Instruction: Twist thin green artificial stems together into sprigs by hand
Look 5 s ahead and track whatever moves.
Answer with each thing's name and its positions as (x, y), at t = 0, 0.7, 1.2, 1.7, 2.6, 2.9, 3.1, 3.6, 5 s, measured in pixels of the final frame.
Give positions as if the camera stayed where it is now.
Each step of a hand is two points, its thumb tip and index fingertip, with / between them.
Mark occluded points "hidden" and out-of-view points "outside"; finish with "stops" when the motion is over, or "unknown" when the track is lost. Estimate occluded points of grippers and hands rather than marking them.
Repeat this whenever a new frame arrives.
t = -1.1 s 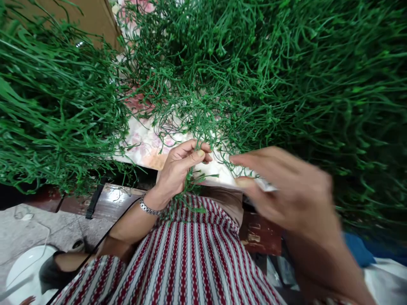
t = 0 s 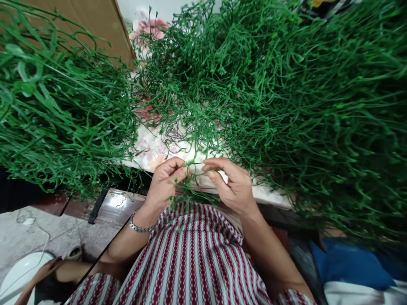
thin green artificial stem sprig: (189, 174) (191, 176) (191, 178) (198, 182) (203, 189) (200, 194) (204, 193) (203, 196) (214, 197)
left hand: (192, 168)/(185, 172) (192, 170)/(189, 173) (190, 174)/(189, 176) (199, 180)/(197, 179) (198, 187)/(198, 192) (199, 187)/(190, 197) (199, 187)/(196, 198) (202, 201)/(197, 211) (208, 194)/(210, 196)
right hand: (209, 173)/(203, 167) (200, 180)/(193, 177) (198, 182)/(195, 176) (208, 180)/(203, 180) (201, 191)/(200, 190) (197, 194)/(201, 192) (199, 194)/(206, 199) (204, 209)/(204, 216) (211, 195)/(209, 197)

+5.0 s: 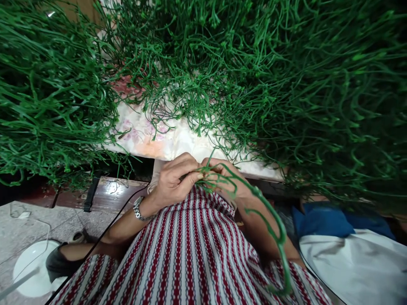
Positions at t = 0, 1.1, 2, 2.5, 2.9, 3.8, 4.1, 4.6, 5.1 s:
thin green artificial stem sprig: (209, 175) (207, 174) (208, 177) (203, 176) (203, 182) (192, 170) (202, 172) (204, 173) (206, 180)
left hand: (202, 173)/(205, 174) (200, 175)/(203, 176) (204, 180)/(187, 186) (201, 183)/(184, 188) (198, 184)/(184, 192) (183, 159)/(175, 174) (199, 170)/(183, 179) (197, 172)/(187, 181) (198, 176)/(189, 185)
right hand: (205, 173)/(204, 175) (206, 175)/(207, 173) (202, 177)/(203, 180) (198, 186)/(201, 186) (198, 190)/(203, 193) (213, 177)/(209, 181) (214, 158)/(209, 162) (205, 168)/(201, 171) (194, 186)/(201, 187)

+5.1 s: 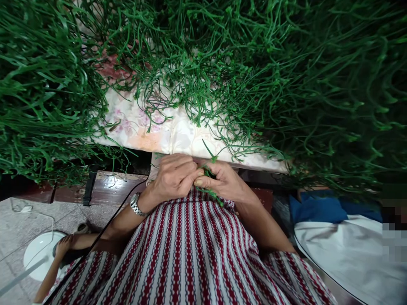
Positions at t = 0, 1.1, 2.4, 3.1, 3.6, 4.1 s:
thin green artificial stem sprig: (207, 175) (189, 154) (192, 151) (197, 157) (204, 164) (207, 150)
left hand: (199, 171)/(188, 181) (201, 132)/(190, 146) (198, 135)/(192, 150) (195, 133)/(194, 147) (204, 144)/(193, 161) (201, 130)/(190, 152)
right hand: (194, 182)/(202, 183) (188, 188)/(182, 180) (205, 159)/(201, 149) (201, 159)/(203, 163) (209, 173)/(212, 179) (249, 165)/(237, 172)

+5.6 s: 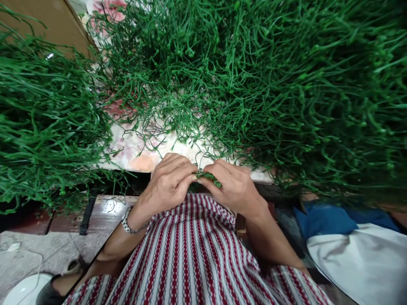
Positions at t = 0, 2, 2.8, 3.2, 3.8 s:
thin green artificial stem sprig: (205, 176) hidden (196, 176) (199, 179) (235, 189)
left hand: (195, 173)/(200, 173) (183, 189)/(187, 192) (192, 166)/(189, 169) (187, 164)/(185, 167) (193, 198)/(192, 208)

